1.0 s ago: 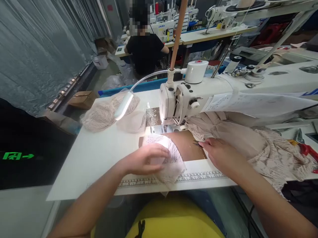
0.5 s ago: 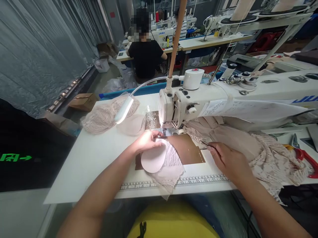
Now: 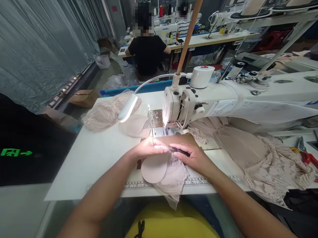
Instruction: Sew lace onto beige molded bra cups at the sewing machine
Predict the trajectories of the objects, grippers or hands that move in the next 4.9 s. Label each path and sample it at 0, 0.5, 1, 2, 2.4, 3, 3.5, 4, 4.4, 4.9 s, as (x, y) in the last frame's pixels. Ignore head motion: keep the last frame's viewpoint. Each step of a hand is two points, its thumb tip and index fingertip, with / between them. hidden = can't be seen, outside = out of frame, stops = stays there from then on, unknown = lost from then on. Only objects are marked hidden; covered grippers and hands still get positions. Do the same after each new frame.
beige lace bra cup: (161, 172) (161, 174) (167, 169) (164, 173) (171, 171) (197, 180) stops
beige lace bra cup: (135, 126) (135, 126) (135, 126) (135, 126) (140, 136) (143, 155) (143, 153) (147, 159) (148, 158) (150, 157)
black thread snips: (179, 151) (172, 150) (180, 148) (186, 156) (167, 175) (170, 143) (168, 142) (169, 142) (168, 142) hidden
left hand: (168, 151)/(171, 151) (168, 154)/(169, 154) (158, 147)/(159, 141) (158, 146)/(156, 145) (145, 134)/(145, 127) (155, 143)/(155, 142) (152, 142)/(151, 140) (158, 149)/(156, 146) (160, 149)/(160, 144) (160, 145)/(160, 147)
right hand: (174, 153)/(169, 145) (170, 151)/(168, 151) (172, 149)/(171, 152) (177, 157)/(174, 155) (176, 173)/(173, 177) (163, 147)/(161, 139) (161, 147)/(160, 149) (160, 145)/(166, 147) (160, 144)/(163, 149) (167, 138)/(162, 137)

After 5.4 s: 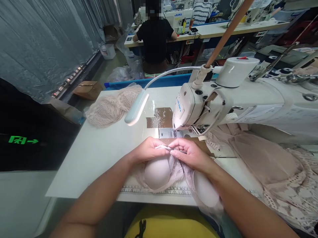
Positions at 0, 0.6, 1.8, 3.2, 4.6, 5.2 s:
beige lace bra cup: (205, 190) (205, 190) (205, 190) (205, 190) hidden (126, 95)
beige lace bra cup: (160, 171) (161, 175) (169, 149) (161, 142) (142, 148) (95, 107)
left hand: (171, 151)/(163, 157) (173, 154)/(163, 158) (169, 151)/(176, 145) (170, 147)/(178, 144) (133, 146)/(132, 142) (84, 108)/(88, 104)
right hand: (171, 152)/(168, 149) (170, 148)/(170, 149) (187, 152)/(177, 147) (187, 154)/(175, 148) unknown

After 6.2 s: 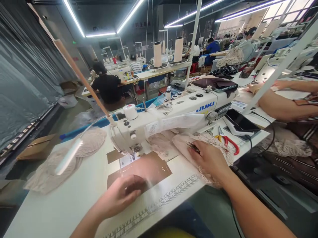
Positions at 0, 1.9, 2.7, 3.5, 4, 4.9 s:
black thread snips: (194, 148) (161, 141) (111, 196) (162, 165) stops
beige lace bra cup: hidden (70, 225) (99, 223) (140, 208) (136, 191) (133, 234)
beige lace bra cup: hidden (70, 216) (84, 201) (107, 207) (51, 215) (51, 215)
left hand: (140, 190)/(146, 182) (29, 231)/(47, 220) (99, 224)/(109, 190) (111, 203)/(116, 190) (92, 219)/(90, 192) outside/(128, 199)
right hand: (190, 149)/(193, 152) (156, 143)/(156, 136) (103, 203)/(105, 204) (143, 229)/(143, 216) (134, 231)/(140, 232) (134, 230)/(133, 234)

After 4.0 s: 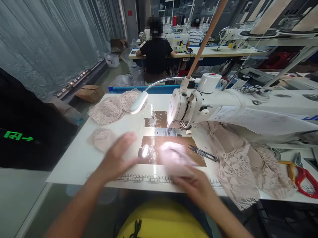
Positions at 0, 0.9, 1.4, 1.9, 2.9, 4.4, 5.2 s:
beige lace bra cup: (176, 161) (167, 188) (166, 183) (169, 168) (159, 190) (159, 181) (161, 174)
left hand: (135, 158)/(137, 140) (160, 196)/(167, 162) (161, 178)/(166, 182) (146, 163)/(162, 164) (149, 197)/(140, 197) (158, 170)/(158, 175) (155, 154)/(152, 158)
right hand: (169, 187)/(172, 190) (167, 186)/(164, 188) (173, 169)/(171, 157) (181, 165)/(184, 175) (170, 188)/(179, 195) (165, 168)/(164, 170) (171, 156)/(170, 158)

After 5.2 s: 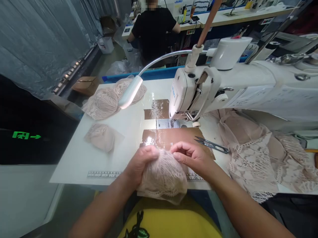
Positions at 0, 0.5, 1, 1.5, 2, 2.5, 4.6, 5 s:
beige lace bra cup: (163, 175) (153, 131) (155, 140) (156, 133) (156, 130) (145, 128) (107, 140) (107, 140)
beige lace bra cup: (102, 137) (102, 137) (102, 137) (102, 137) (102, 137) (102, 137) (162, 178) (162, 167)
left hand: (156, 152)/(153, 156) (171, 134)/(168, 141) (171, 134)/(175, 133) (170, 130)/(173, 129) (167, 128)/(171, 123) (155, 129)/(154, 120) (149, 199)/(155, 152) (144, 163)/(152, 158)
right hand: (175, 153)/(174, 154) (184, 134)/(178, 137) (182, 137)/(174, 137) (184, 134)/(173, 129) (182, 134)/(173, 131) (181, 134)/(173, 130) (165, 197)/(165, 198) (183, 159)/(187, 162)

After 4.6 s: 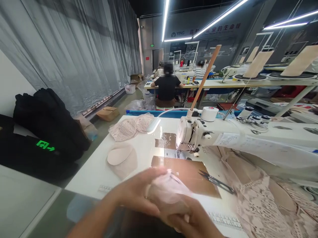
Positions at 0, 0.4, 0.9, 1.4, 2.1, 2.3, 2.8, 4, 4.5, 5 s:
beige lace bra cup: (169, 195) (169, 186) (173, 200) (173, 191) (175, 196) (169, 199) (170, 195) (165, 155) (163, 160) (165, 156)
left hand: (156, 215)/(164, 172) (155, 179)/(161, 178) (163, 200)/(171, 188) (155, 176)/(158, 171) (160, 206)/(162, 178) (169, 203)/(170, 186) (171, 188)/(171, 189) (180, 167)/(180, 173) (179, 162)/(180, 163) (178, 159)/(179, 162)
right hand: (171, 210)/(171, 213) (187, 182)/(190, 186) (175, 191)/(180, 187) (183, 184)/(185, 192) (176, 196)/(177, 193) (172, 192)/(171, 197) (175, 182)/(178, 190) (189, 165)/(182, 165) (190, 169)/(180, 166) (190, 166)/(180, 162)

